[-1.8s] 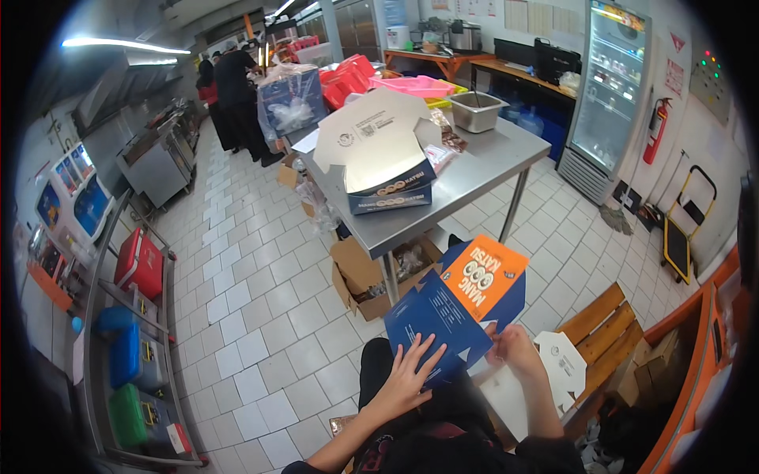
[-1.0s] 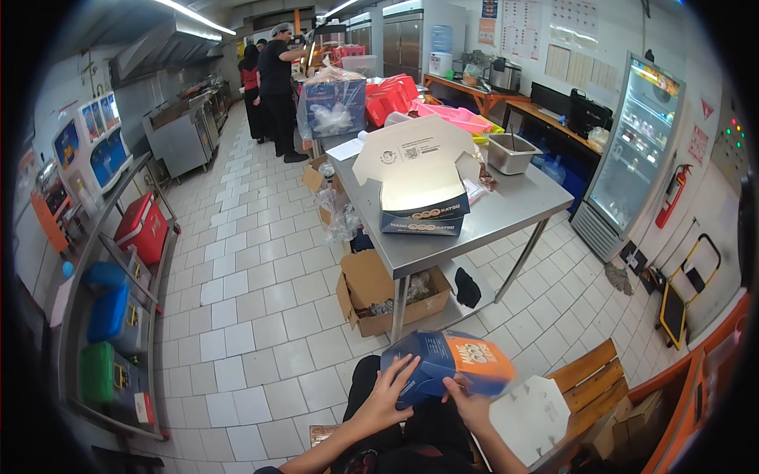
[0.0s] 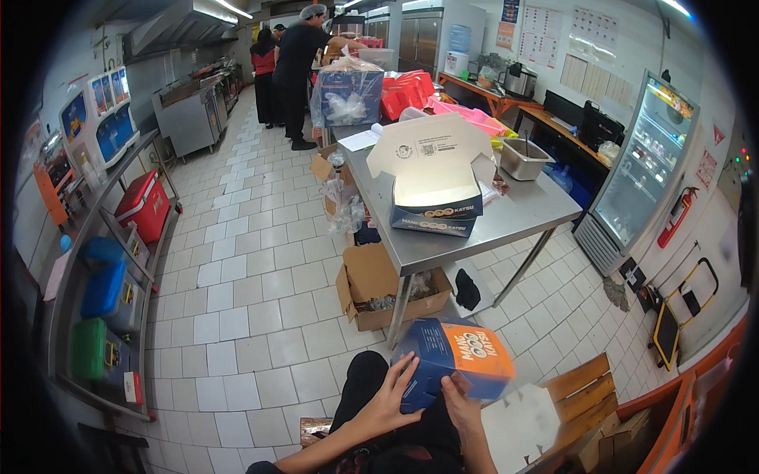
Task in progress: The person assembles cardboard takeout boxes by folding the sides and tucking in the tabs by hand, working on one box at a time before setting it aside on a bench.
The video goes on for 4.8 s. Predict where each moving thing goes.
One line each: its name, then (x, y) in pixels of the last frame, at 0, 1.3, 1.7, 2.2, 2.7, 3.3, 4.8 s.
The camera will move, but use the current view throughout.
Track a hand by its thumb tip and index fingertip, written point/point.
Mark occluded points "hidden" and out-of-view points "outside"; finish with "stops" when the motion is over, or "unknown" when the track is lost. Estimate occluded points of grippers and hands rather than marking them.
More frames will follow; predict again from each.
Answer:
blue and orange takeout box: (452, 360) (411, 367) (385, 366) (390, 358) (387, 357) (387, 356) (390, 257)
left hand: (424, 409)/(419, 360) (368, 375)/(361, 350) (383, 357)/(384, 365) (377, 345)/(390, 345) (381, 353)/(392, 350) (361, 347)/(386, 344) (411, 249)/(389, 229)
right hand: (443, 383)/(449, 373) (430, 380)/(449, 365) (395, 412)/(416, 355) (453, 381)/(441, 365) (408, 407)/(415, 378) (417, 395)/(425, 364) (423, 351)/(456, 300)

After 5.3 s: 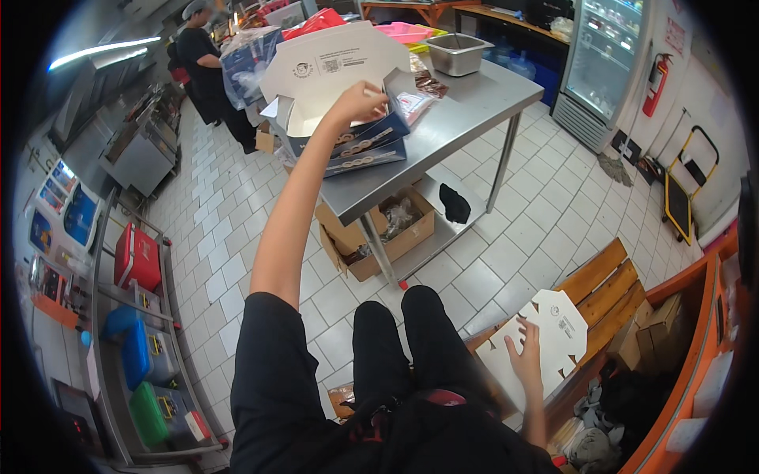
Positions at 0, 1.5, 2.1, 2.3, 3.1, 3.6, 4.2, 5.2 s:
blue and orange takeout box: (540, 346) (512, 334) (445, 310) (417, 303) (449, 275) (422, 302) (421, 303) (399, 329)
left hand: (388, 98)/(380, 96) (469, 328)/(484, 334) (440, 325)/(438, 316) (431, 324)/(422, 311) (433, 356)/(430, 311) (416, 347)/(398, 296) (426, 352)/(391, 294) (356, 365)/(342, 320)
right hand: (506, 341)/(519, 320) (496, 386)/(484, 367) (447, 373)/(448, 368) (451, 350)/(458, 353) (480, 290)/(471, 293) (439, 321)/(444, 318) (428, 318)/(430, 307) (452, 349)/(442, 329)

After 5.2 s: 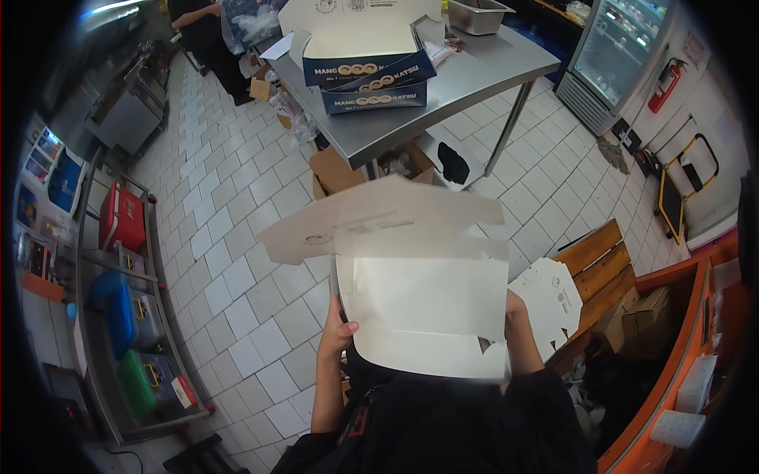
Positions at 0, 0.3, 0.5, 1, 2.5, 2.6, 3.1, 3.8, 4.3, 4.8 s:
blue and orange takeout box: (415, 284) (392, 275) (394, 271) (352, 276) (359, 282) (360, 283) (373, 284) (393, 226) (377, 239) (365, 240)
left hand: (360, 324)/(341, 275) (367, 305)/(335, 260) (382, 294)/(363, 263) (336, 262)/(352, 251) (334, 261)/(354, 254) (336, 264)/(356, 255) (348, 279)/(368, 264) (346, 261)/(355, 253) (378, 264)/(372, 256) (366, 280)/(367, 250)
right hand: (462, 309)/(449, 288) (440, 286)/(433, 271) (429, 283)/(430, 262) (402, 316)/(368, 297) (412, 333)/(391, 303) (413, 332)/(396, 304) (410, 312)/(404, 284) (430, 273)/(433, 234) (418, 285)/(429, 239) (428, 234)/(441, 209)

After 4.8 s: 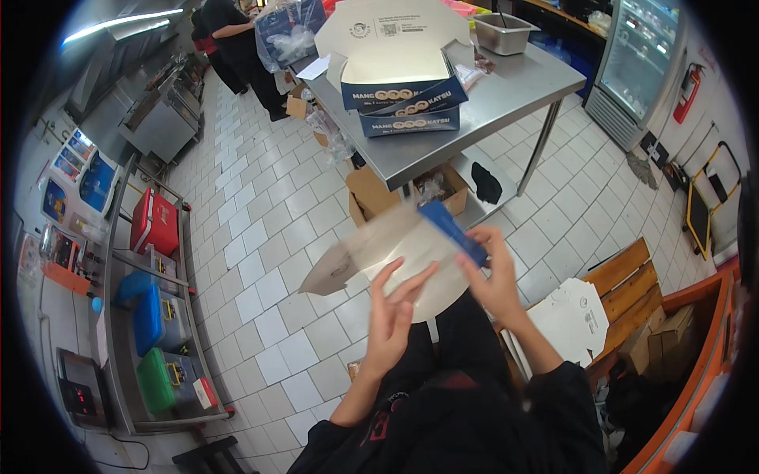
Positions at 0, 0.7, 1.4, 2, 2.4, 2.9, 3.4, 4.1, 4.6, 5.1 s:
blue and orange takeout box: (401, 258) (394, 40) (390, 61) (401, 68) stops
blue and orange takeout box: (565, 324) (565, 324) (565, 324) (565, 324) (574, 308) (525, 297) (477, 291) (417, 267) (465, 265) (437, 279)
left hand: (401, 295)/(403, 267) (339, 295)/(341, 287) (350, 136)/(343, 118) (368, 284)/(367, 269) (419, 290)/(427, 286) (462, 301)/(476, 311) (453, 299)/(452, 299) (455, 310)/(438, 296) (464, 338)/(468, 286) (461, 337)/(459, 278)
right hand: (461, 254)/(474, 230) (442, 18)/(460, 36) (469, 48)/(468, 67) (508, 360)/(531, 336) (547, 346)/(546, 345) (502, 380)/(480, 356) (465, 367)/(461, 361) (462, 328)/(466, 329) (508, 265)/(508, 269) (499, 301)/(506, 294)

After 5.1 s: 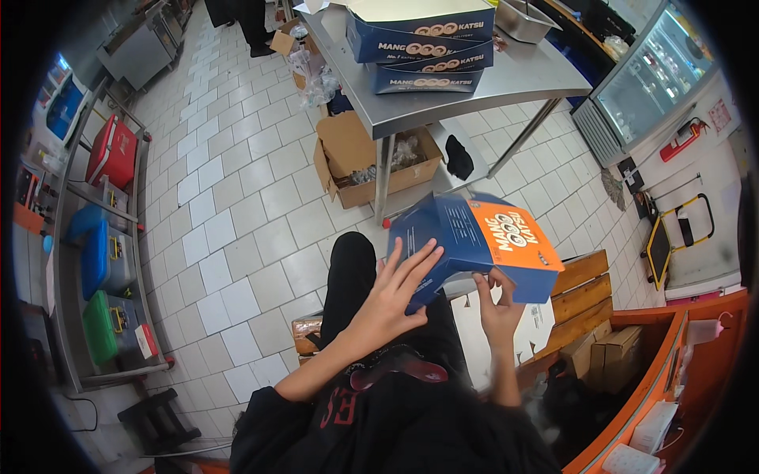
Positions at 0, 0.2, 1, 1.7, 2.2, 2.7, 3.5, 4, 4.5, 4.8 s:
blue and orange takeout box: (470, 249) (475, 255) (411, 263) (379, 275) (380, 260) (361, 278) (362, 271) (409, 232) (408, 225) (410, 221)
left hand: (426, 312)/(437, 248) (446, 314)/(443, 243) (371, 295)/(358, 241) (403, 277)/(406, 291) (355, 260)/(367, 259) (375, 264)/(389, 258) (368, 262)/(390, 255) (339, 243)/(351, 253) (327, 245)/(348, 245) (359, 252)/(368, 251)
right hand: (469, 280)/(478, 274) (460, 281)/(467, 272) (471, 291)/(462, 283) (406, 316)/(424, 264) (415, 319)/(395, 306) (434, 294)/(418, 280) (416, 295)/(415, 262) (445, 276)/(451, 249) (435, 274)/(442, 248) (429, 271)/(436, 245)

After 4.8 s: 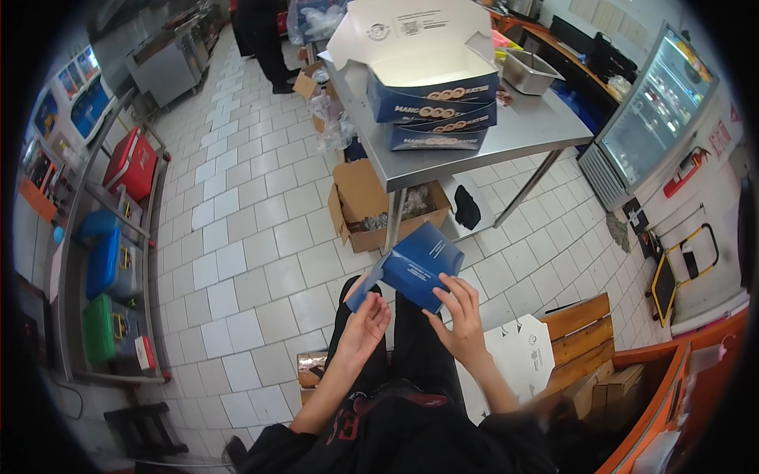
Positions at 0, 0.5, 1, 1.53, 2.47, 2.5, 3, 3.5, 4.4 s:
blue and orange takeout box: (415, 268) (394, 268) (391, 271) (370, 232) (424, 42) (427, 47) (433, 51) stops
blue and orange takeout box: (512, 361) (512, 361) (512, 361) (512, 361) (512, 361) (512, 361) (512, 361) (514, 334) (434, 301)
left hand: (367, 294)/(376, 294) (371, 299)/(370, 295) (373, 289)/(375, 278) (377, 267)/(357, 243) (360, 35)/(361, 43) (361, 38)/(362, 46) (327, 64)/(317, 53) (438, 305)/(450, 315) (413, 299)/(407, 298)
right hand: (431, 314)/(438, 290) (424, 322)/(423, 302) (415, 324)/(420, 300) (415, 272)/(444, 239) (492, 327)/(500, 314) (490, 333)/(498, 320) (458, 387)/(474, 364) (500, 384)/(496, 363) (424, 372)/(422, 364)

